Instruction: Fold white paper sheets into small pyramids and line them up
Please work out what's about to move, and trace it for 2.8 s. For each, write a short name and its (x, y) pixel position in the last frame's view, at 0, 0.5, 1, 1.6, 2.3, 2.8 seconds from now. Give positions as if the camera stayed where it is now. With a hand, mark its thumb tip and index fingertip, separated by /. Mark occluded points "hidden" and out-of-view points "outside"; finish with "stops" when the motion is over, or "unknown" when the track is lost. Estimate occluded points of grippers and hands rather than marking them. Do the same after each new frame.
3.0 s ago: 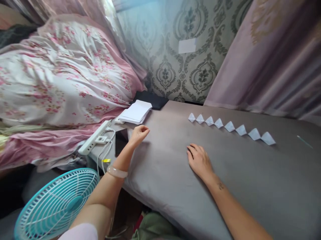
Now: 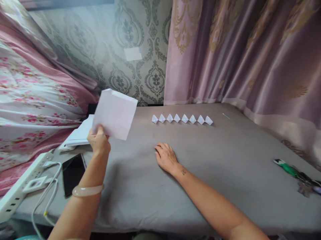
white paper sheet: (124, 138) (145, 145) (152, 144) (164, 149) stops
right hand: (157, 152)/(154, 149) (161, 151)/(162, 141) (167, 153)/(159, 151) (181, 158)/(173, 159) (180, 158)/(175, 156) (181, 160)/(173, 153)

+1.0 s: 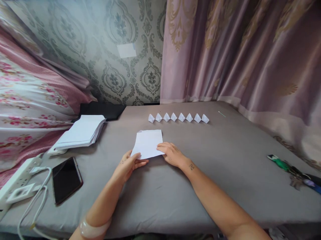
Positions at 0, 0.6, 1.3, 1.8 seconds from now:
white paper sheet: (148, 144) (161, 149) stops
left hand: (141, 153)/(141, 150) (141, 164)/(151, 151) (149, 158)/(154, 156) (144, 162)/(154, 157)
right hand: (164, 153)/(156, 152) (179, 158)/(171, 159) (178, 158)/(173, 156) (179, 160)/(170, 153)

